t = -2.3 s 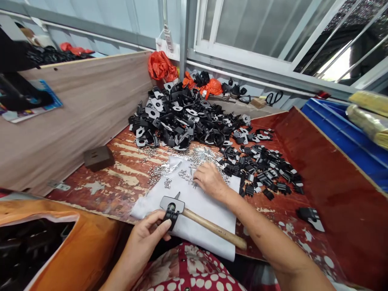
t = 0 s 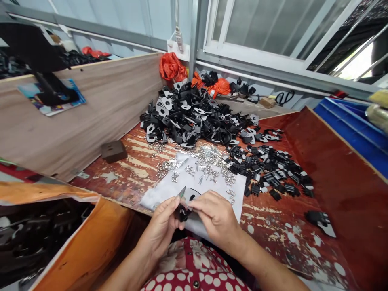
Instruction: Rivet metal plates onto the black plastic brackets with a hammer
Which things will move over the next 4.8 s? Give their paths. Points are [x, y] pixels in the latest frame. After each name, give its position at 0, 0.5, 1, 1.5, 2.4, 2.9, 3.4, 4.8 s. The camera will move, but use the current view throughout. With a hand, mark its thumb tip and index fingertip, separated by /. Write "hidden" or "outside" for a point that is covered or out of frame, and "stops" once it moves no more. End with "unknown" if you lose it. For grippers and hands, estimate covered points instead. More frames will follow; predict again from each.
wooden-handled hammer: [208, 206] [208, 206] [208, 206] [202, 211] [200, 210] [206, 219] stops
black bracket with metal plate: [187, 203] [188, 201] [164, 219] [167, 226] hidden hidden hidden hidden
black bracket with metal plate: hidden hidden hidden hidden hidden hidden [205, 171] [204, 203]
black bracket with metal plate: hidden hidden hidden hidden hidden hidden [188, 169] [153, 150]
left hand: [183, 197]/[186, 204] [184, 201]/[179, 212] [159, 220]/[153, 209] [163, 210]/[171, 213] unknown
right hand: [197, 206]/[184, 206] [181, 217]/[180, 223] [185, 221]/[182, 214] [214, 219]/[203, 203] [202, 209]/[203, 207] [229, 131]/[231, 130] [220, 175]/[214, 170] [281, 202]/[272, 193]

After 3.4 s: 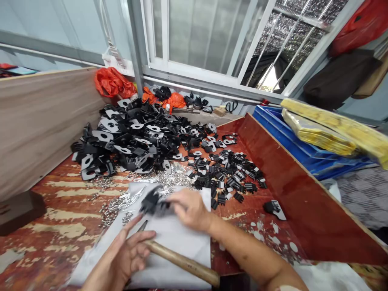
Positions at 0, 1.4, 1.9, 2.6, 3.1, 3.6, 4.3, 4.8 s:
black bracket with metal plate: [159, 204] [162, 244] [171, 250] [143, 262] [154, 255] [143, 247] [153, 252] [147, 257]
black bracket with metal plate: [149, 198] [91, 190] stops
small black plastic clip: hidden [241, 198] [211, 210] [176, 231] [157, 252] [142, 251] [153, 250] hidden
left hand: [134, 232]/[140, 223] [149, 241]/[152, 238] [167, 255]/[166, 260] [134, 270]/[132, 282] [152, 261]/[159, 262] [140, 260]/[144, 262] [151, 258]/[152, 268] [149, 263]/[139, 288]
right hand: [177, 201]/[169, 198] [243, 203]/[235, 197] [211, 211]/[205, 207] [180, 229]/[172, 229] [164, 245]/[149, 248] [165, 219]/[156, 222] [166, 237]/[155, 237] [161, 250]/[154, 248]

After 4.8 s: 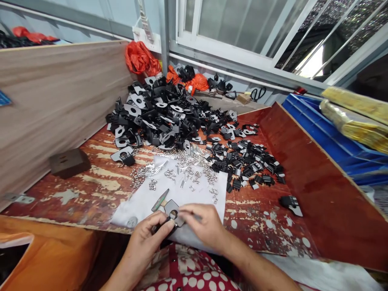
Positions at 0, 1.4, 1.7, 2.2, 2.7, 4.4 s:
wooden-handled hammer: [179, 214] [179, 214] [179, 214] [179, 214] [188, 215] [192, 207]
black bracket with metal plate: [172, 216] [163, 211] [162, 211] [158, 219] [143, 249] hidden
left hand: [175, 220]/[166, 237] [159, 209]/[162, 216] [156, 210]/[159, 217] [154, 226]/[157, 226] [139, 229]/[149, 226] unknown
right hand: [184, 214]/[178, 211] [168, 219]/[163, 225] [168, 219]/[164, 227] [163, 226]/[157, 236] [196, 219]/[192, 215] [182, 215]/[182, 208]

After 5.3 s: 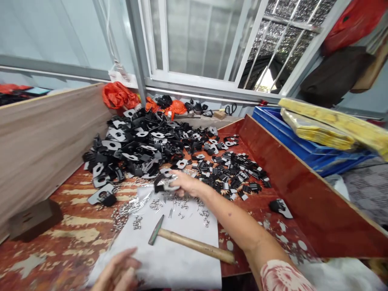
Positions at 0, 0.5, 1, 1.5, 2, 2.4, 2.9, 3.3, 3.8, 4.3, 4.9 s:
black bracket with metal plate: [166, 183] [160, 213] [149, 262] [142, 265] [170, 250] [167, 255] [163, 266] [152, 246] [164, 264] [145, 266] [150, 262]
small black plastic clip: hidden hidden [226, 168] [191, 230] [174, 242] [168, 249] [162, 262] [152, 250] hidden hidden hidden
right hand: [168, 189]/[165, 179] [205, 173]/[204, 168] [227, 171]/[223, 169] [195, 224]/[193, 229] [176, 236]/[167, 240] [176, 246]/[162, 247] [169, 265]/[150, 259] [183, 214]/[184, 216] outside/[169, 273] [167, 219]/[170, 227] [173, 232]/[176, 228]

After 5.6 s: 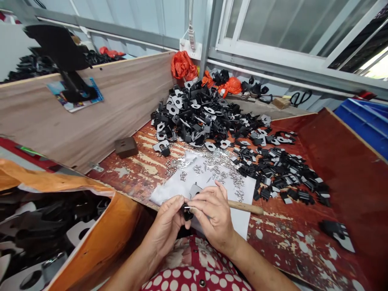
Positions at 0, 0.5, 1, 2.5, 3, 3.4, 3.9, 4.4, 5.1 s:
wooden-handled hammer: [229, 204] [229, 204] [221, 203] [221, 216] stops
black bracket with metal plate: [192, 202] [190, 199] [157, 233] hidden hidden hidden hidden hidden hidden
black bracket with metal plate: [162, 148] [162, 148] [162, 148] [164, 147] [177, 185] [178, 188] [179, 192] [200, 208] [200, 210]
small black plastic clip: hidden hidden hidden hidden hidden [258, 165] [222, 203] [221, 192] [202, 208]
left hand: [186, 199]/[189, 205] [186, 200]/[185, 207] [153, 216]/[160, 214] unknown
right hand: [194, 205]/[185, 204] [193, 212]/[181, 207] [215, 202]/[217, 203] [172, 160]/[168, 159] [176, 193]/[171, 179] [263, 169]/[256, 166] [229, 200]/[226, 203] [224, 196]/[217, 194] [205, 212]/[196, 212]

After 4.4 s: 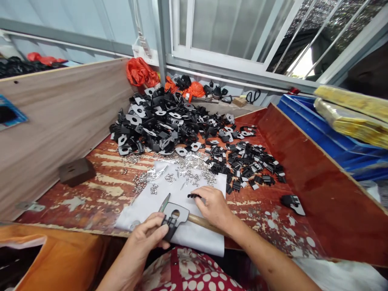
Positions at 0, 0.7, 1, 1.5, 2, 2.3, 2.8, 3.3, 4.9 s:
wooden-handled hammer: [195, 219] [195, 219] [195, 219] [195, 219] [195, 219] [195, 219] [195, 219] hidden [183, 230]
black bracket with metal plate: [173, 219] [165, 220] [157, 208] [155, 210] [155, 213] [151, 214] [140, 215] [136, 215] [136, 250]
small black plastic clip: [193, 196] [169, 219] [162, 210] [160, 210] hidden hidden hidden hidden hidden
thin metal pin: hidden hidden hidden hidden hidden hidden [173, 167] [149, 219] hidden
left hand: [170, 224]/[170, 224] [168, 221]/[173, 227] [160, 216]/[163, 218] [159, 216]/[162, 218] [158, 215]/[151, 233] [153, 218]/[150, 232] [147, 218]/[149, 226] [146, 211]/[150, 218] [139, 230]/[147, 241]
right hand: [196, 199]/[189, 199] [172, 223]/[162, 226] [177, 193]/[168, 198] [173, 176]/[171, 180] [169, 204]/[165, 208] [175, 174]/[171, 174] [178, 168]/[173, 169] [153, 216]/[144, 216] [187, 235]/[170, 220]

